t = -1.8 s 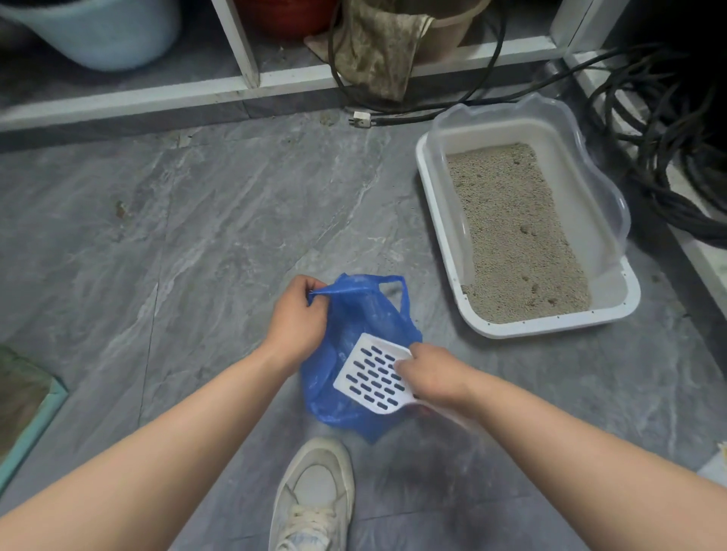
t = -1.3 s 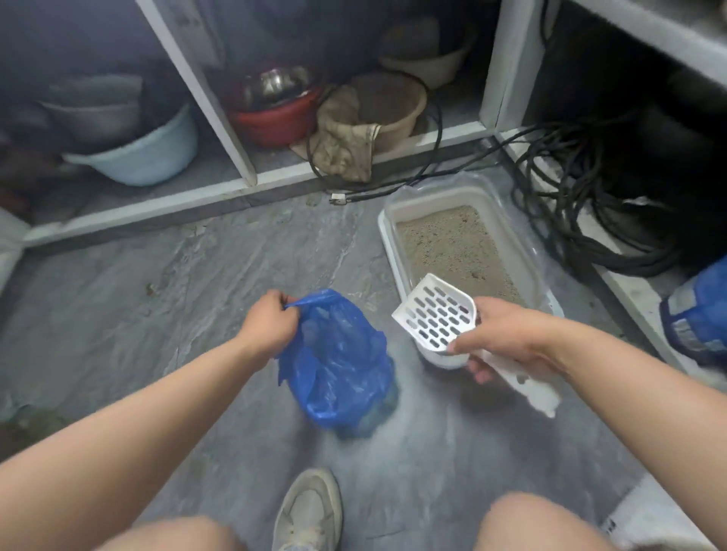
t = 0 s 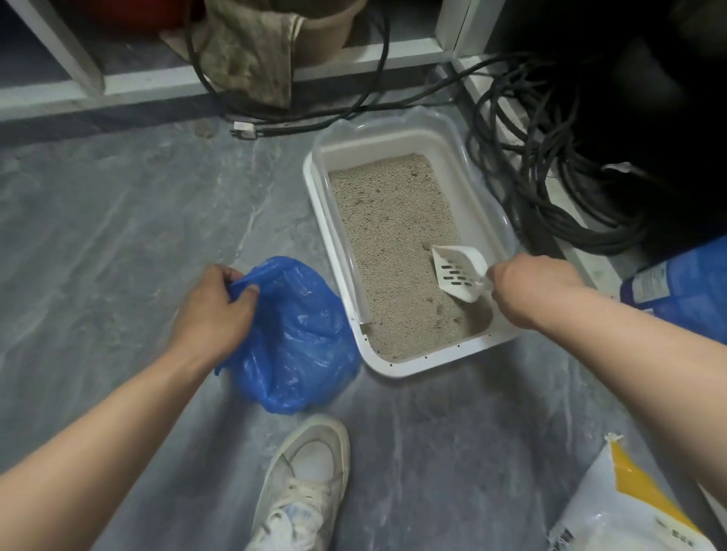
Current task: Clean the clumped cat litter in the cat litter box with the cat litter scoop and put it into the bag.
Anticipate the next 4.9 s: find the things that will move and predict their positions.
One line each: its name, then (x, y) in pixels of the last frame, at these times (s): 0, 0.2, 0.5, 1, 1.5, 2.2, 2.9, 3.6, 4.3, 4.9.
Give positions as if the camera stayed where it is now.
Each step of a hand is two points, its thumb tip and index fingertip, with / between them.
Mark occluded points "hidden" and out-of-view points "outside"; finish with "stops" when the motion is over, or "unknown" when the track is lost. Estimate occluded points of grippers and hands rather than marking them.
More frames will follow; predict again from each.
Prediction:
blue plastic bag: (291, 335) (283, 338) (251, 368) stops
white slotted litter scoop: (473, 279) (476, 272) (473, 303) (470, 281) (446, 259) (450, 317) (411, 326) (388, 240) (368, 203) (393, 225)
left hand: (251, 284)/(243, 285) (240, 286)/(228, 281) (305, 280)/(287, 245) (359, 301)/(363, 261) (357, 296)/(357, 262) (354, 299)/(355, 269) (359, 275)/(357, 266) (363, 268)/(339, 207) stops
right hand: (506, 290)/(495, 275) (515, 275)/(504, 264) (503, 299)/(492, 279) (500, 287)/(498, 275) (481, 271)/(467, 263) (469, 297)/(476, 309) (427, 333)/(420, 339) (399, 250)/(390, 258) (376, 213)/(367, 221) (407, 247)/(394, 252)

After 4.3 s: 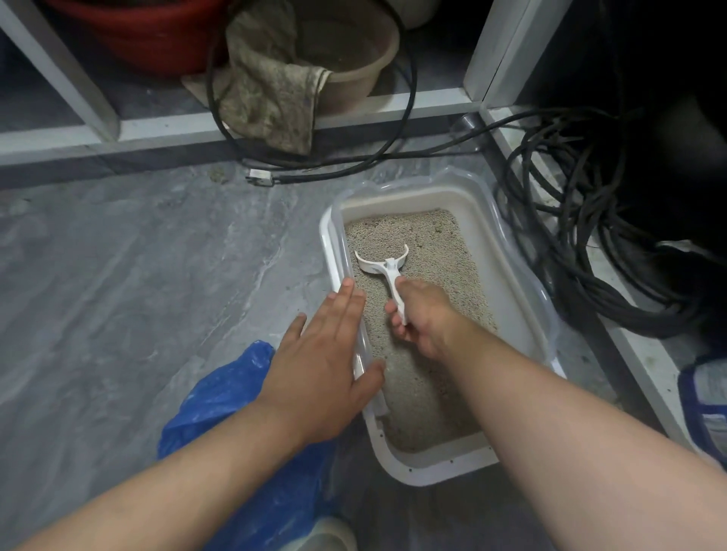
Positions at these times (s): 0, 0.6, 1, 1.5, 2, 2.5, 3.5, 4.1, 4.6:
blue plastic bag: (244, 449) (244, 449) (244, 449) (244, 449) (244, 449) (244, 449) (244, 449) (264, 439) (261, 454)
white slotted litter scoop: (390, 270) (418, 301) (457, 354) (443, 387) (452, 389) (456, 400) (471, 407) (384, 427) (316, 465)
left hand: (384, 358)/(359, 285) (384, 355)/(361, 284) (383, 353)/(361, 286) (388, 358)/(366, 300) (387, 359)/(366, 303) (386, 360)/(367, 302) (359, 398)/(346, 320) (243, 373)/(242, 369) (251, 373)/(247, 382)
right hand: (399, 282)/(388, 290) (433, 327)/(418, 332) (470, 391)/(463, 406) (457, 424)/(449, 440) (465, 431)/(453, 441) (471, 439)/(459, 450) (491, 453)/(475, 456) (418, 485)/(404, 473) (345, 516)/(344, 509)

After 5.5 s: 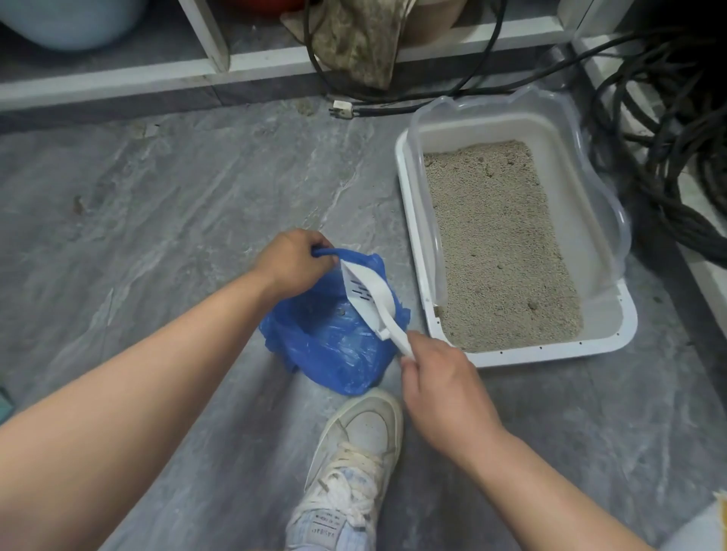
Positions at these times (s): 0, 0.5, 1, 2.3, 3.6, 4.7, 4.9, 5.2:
white slotted litter scoop: (381, 315) (529, 211) (574, 296) (530, 318) (480, 299) (446, 192) (451, 187) (462, 182)
left hand: (333, 258)/(331, 259) (406, 207)/(402, 184) (454, 273)/(456, 238) (433, 269)/(439, 244) (436, 269)/(430, 200) stops
right hand: (407, 357)/(405, 359) (558, 259)/(539, 250) (611, 300)/(600, 293) (551, 291)/(554, 294) (491, 314)/(486, 325) (450, 202)/(439, 209) (461, 198)/(450, 204) (467, 199)/(457, 203)

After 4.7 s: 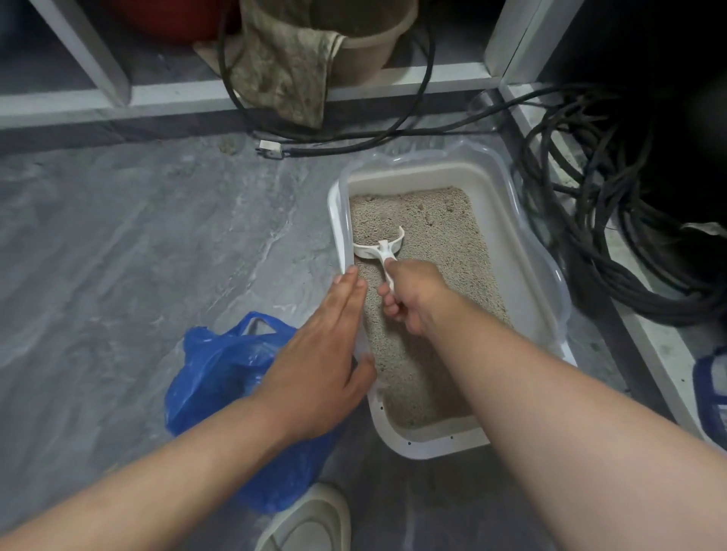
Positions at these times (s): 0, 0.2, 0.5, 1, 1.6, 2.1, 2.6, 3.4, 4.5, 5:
blue plastic bag: (248, 409) (248, 409) (248, 409) (248, 409) (248, 409) (248, 409) (248, 409) (248, 409) (248, 409) (266, 409)
white slotted litter scoop: (384, 251) (389, 245) (401, 240) (386, 241) (385, 236) (407, 272) (432, 317) (451, 349) (457, 372) (424, 365)
left hand: (375, 352)/(363, 271) (377, 353)/(364, 272) (378, 351)/(365, 270) (380, 349)/(367, 268) (378, 349)/(365, 267) (377, 350)/(364, 270) (377, 352)/(364, 274) (377, 355)/(364, 277) (380, 349)/(363, 260) (253, 357)/(269, 322)
right hand: (388, 263)/(378, 269) (400, 258)/(389, 263) (407, 258)/(397, 262) (391, 252)/(383, 272) (391, 251)/(381, 271) (415, 290)/(405, 311) (444, 341)/(435, 361) (461, 374)/(456, 403) (470, 409)/(462, 433) (438, 414)/(428, 421)

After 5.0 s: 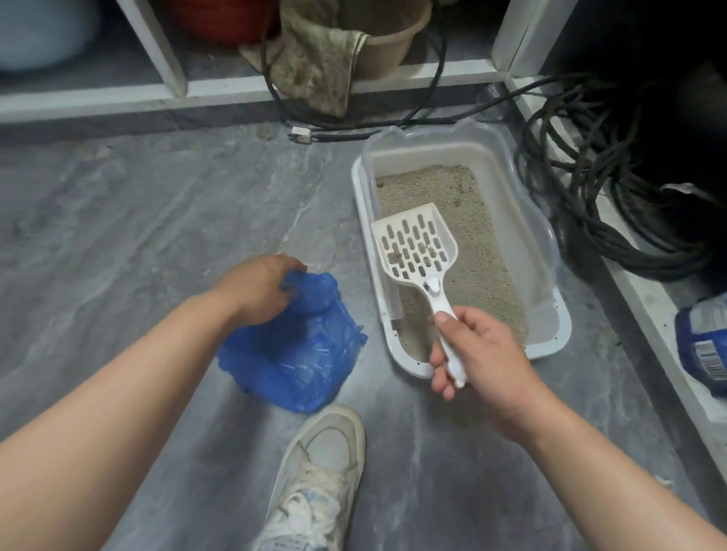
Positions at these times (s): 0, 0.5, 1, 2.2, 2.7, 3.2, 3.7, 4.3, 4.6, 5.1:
white slotted litter scoop: (428, 278) (335, 331) (327, 332) (487, 271) (468, 224) (457, 194) (456, 195) (472, 272) (469, 292) (461, 301)
left hand: (288, 290)/(301, 266) (261, 273)/(282, 263) (262, 277)/(281, 266) (410, 238)/(391, 191) (401, 236)/(383, 192) (399, 238)/(384, 195) (397, 240)/(382, 201) (398, 240)/(382, 197) (399, 248)/(378, 206) (399, 252)/(377, 208)
right hand: (438, 315)/(431, 325) (356, 368)/(357, 376) (353, 366)/(356, 372) (492, 287)/(480, 295) (473, 231)/(463, 236) (460, 201)/(451, 207) (463, 214)/(451, 225) (480, 296)/(472, 313) (476, 318)/(469, 339) (473, 329)/(468, 353)

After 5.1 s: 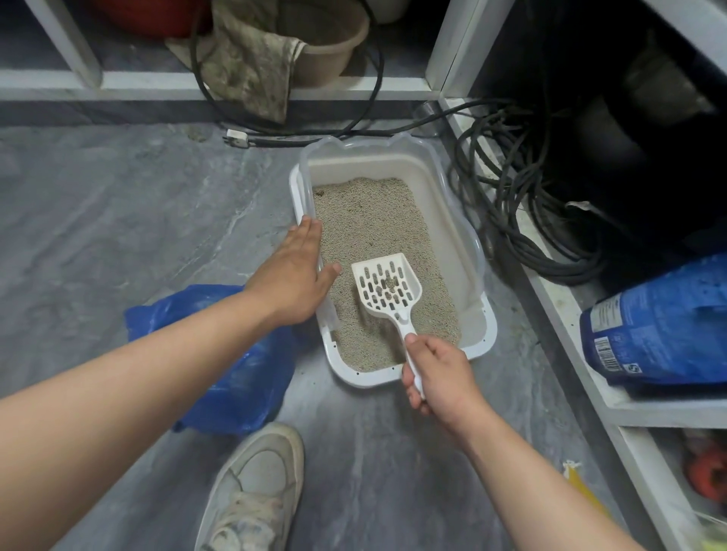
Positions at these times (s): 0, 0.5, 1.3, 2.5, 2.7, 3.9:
white slotted litter scoop: (398, 310) (398, 306) (264, 351) (283, 332) (311, 288) (267, 352)
left hand: (336, 262)/(315, 218) (299, 253)/(298, 208) (197, 305)/(207, 285) (213, 260)/(218, 238) (243, 219)/(251, 203) (211, 257)/(221, 261)
right hand: (409, 337)/(405, 361) (410, 336)/(403, 354) (288, 393)/(291, 391) (303, 372)/(304, 380) (330, 336)/(323, 346) (294, 392)/(301, 392)

